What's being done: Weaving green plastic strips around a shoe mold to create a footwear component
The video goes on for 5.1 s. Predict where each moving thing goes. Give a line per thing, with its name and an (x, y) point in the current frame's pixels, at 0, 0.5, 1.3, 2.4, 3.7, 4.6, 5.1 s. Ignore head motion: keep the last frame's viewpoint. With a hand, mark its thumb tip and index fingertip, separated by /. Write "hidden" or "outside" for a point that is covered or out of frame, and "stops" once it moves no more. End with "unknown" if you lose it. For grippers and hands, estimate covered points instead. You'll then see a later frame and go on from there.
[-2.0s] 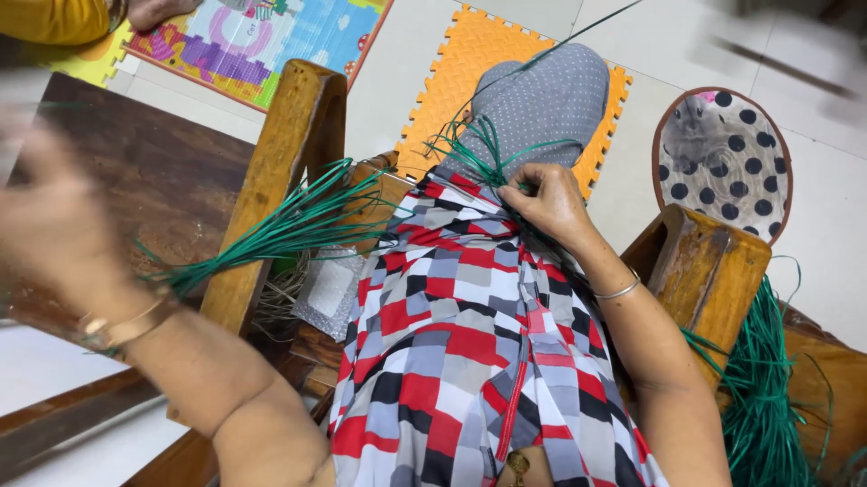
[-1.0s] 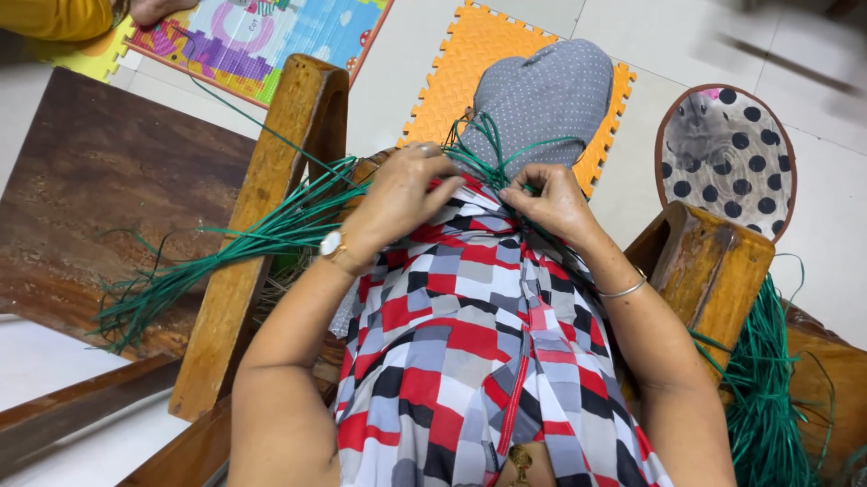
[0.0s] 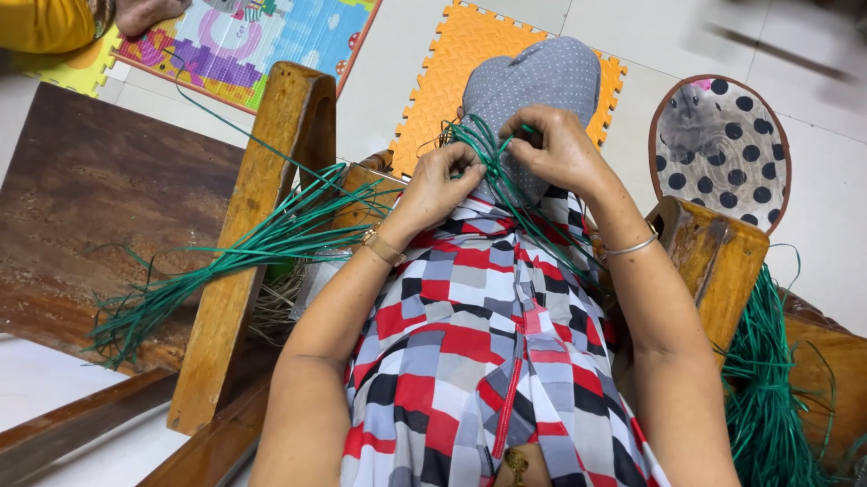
right hand: (512, 149)/(504, 138) (485, 103)/(465, 102) (487, 159)/(501, 158) (505, 183)/(504, 180) (508, 176)/(511, 172) (492, 184)/(496, 157) (499, 176)/(500, 167)

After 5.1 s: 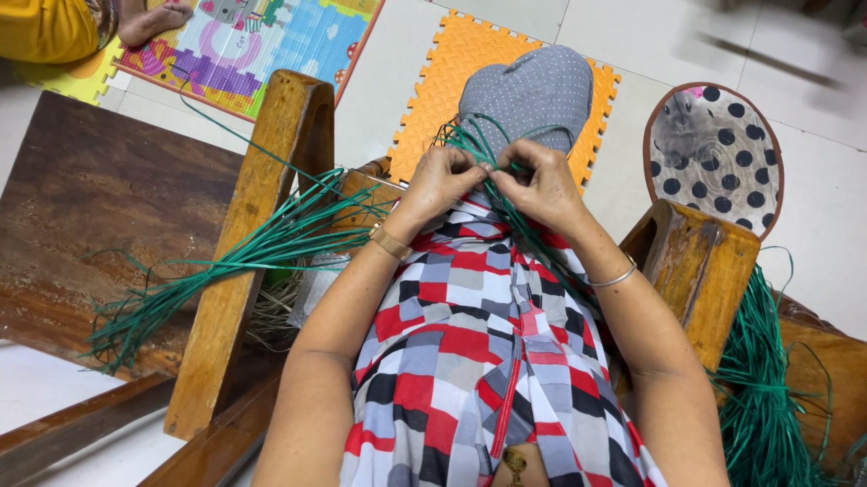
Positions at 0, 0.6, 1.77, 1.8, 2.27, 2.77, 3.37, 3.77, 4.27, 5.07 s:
left hand: (486, 172)/(478, 187) (491, 183)/(480, 180) (490, 179)/(484, 176) (490, 178)/(484, 176) (485, 175)/(477, 180) (475, 173)/(486, 175) (474, 178)/(477, 168) (476, 182)/(478, 174) stops
right hand: (496, 177)/(498, 168) (491, 171)/(495, 167) (516, 225)/(515, 218) (518, 227)/(517, 219) (844, 272)/(826, 265) (650, 163)/(646, 152) (507, 175)/(507, 172) (506, 177)/(510, 174) (503, 175)/(512, 177) (498, 190)/(510, 187)

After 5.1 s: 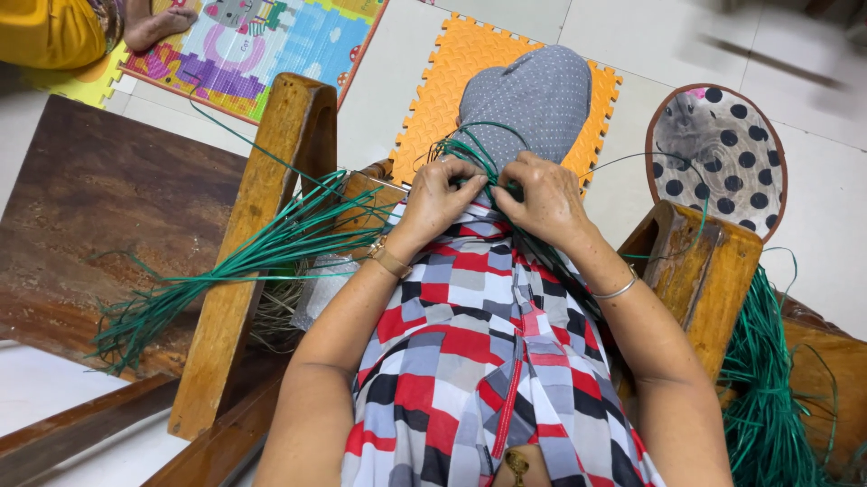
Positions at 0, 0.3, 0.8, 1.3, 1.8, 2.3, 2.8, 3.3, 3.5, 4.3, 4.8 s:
green plastic strip weaving: (489, 176) (492, 178) (486, 169) (483, 170) (492, 178) (492, 177) (493, 171) (496, 180) (499, 187) stops
right hand: (495, 192)/(507, 190) (494, 167)/(496, 165) (492, 179)/(495, 171) (487, 185)/(490, 175) (499, 202)/(505, 198) (502, 197)/(513, 189) (493, 164)/(499, 175) (509, 195)/(519, 190) (513, 213)/(530, 217) (801, 164)/(831, 183) (627, 256)/(628, 239)

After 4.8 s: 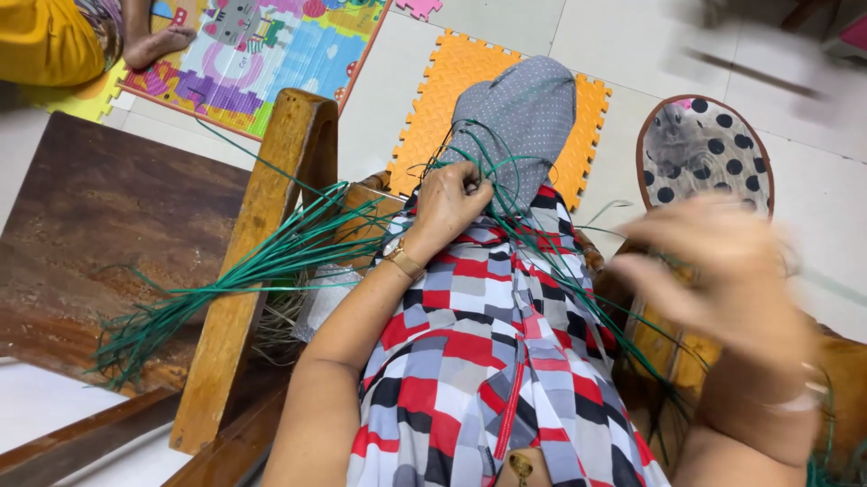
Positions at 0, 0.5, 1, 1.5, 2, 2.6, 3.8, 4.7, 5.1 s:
green plastic strip weaving: (497, 192) (493, 195) (507, 207) (507, 206) (509, 206) (513, 205) (503, 205) (490, 186) (492, 182)
left hand: (486, 184)/(476, 193) (495, 178)/(481, 169) (399, 23)/(396, 3) (361, 49)/(360, 24) (428, 20)/outside (556, 212)/(547, 198) (209, 168)/(189, 167) (476, 192)/(472, 194) (482, 184)/(481, 179)
right hand: (616, 252)/(617, 235) (509, 235)/(515, 236) (534, 266)/(572, 250) (628, 276)/(671, 271) unknown

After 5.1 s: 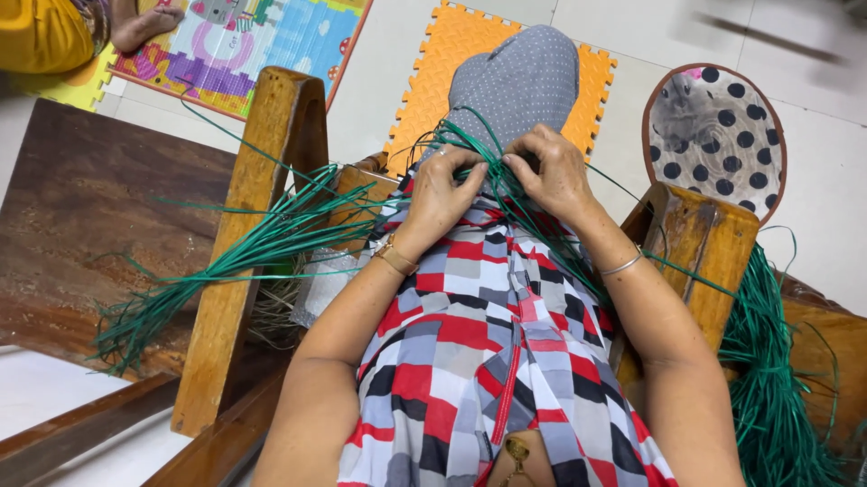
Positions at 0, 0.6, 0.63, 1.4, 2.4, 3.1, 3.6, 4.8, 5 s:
right hand: (508, 162)/(510, 158) (495, 171)/(505, 166) (495, 175)/(505, 169) (495, 165)/(492, 149) (492, 153)/(491, 156) (490, 189)/(494, 197) (491, 192)/(494, 189) (535, 184)/(534, 172) (496, 179)/(498, 155)

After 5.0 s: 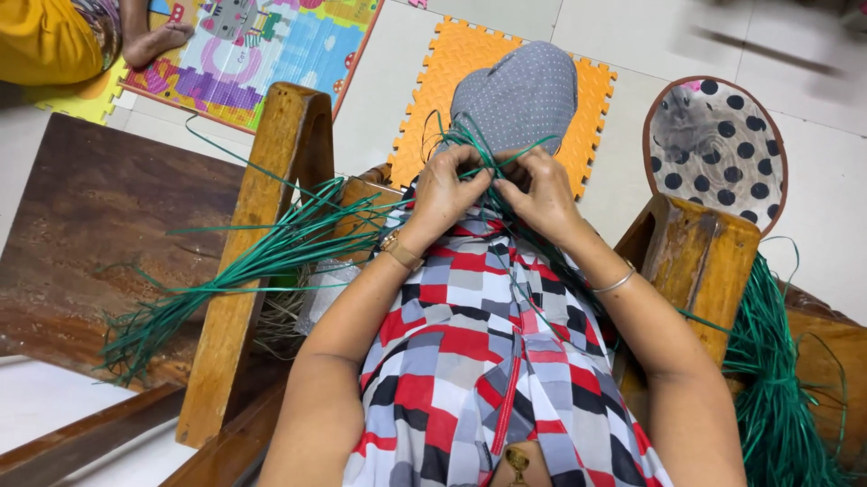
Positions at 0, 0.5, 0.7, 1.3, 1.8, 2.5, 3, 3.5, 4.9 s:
left hand: (491, 174)/(484, 169) (485, 166)/(478, 165) (484, 152)/(474, 151) outside (43, 10)/(57, 33) (476, 177)/(472, 181) (483, 179)/(480, 178) stops
right hand: (496, 187)/(498, 163) (496, 185)/(493, 164) (497, 186)/(494, 168) (499, 186)/(490, 171) (499, 183)/(487, 171) (484, 206)/(507, 151) (637, 179)/(652, 100) (493, 179)/(490, 165) (514, 178)/(513, 175)

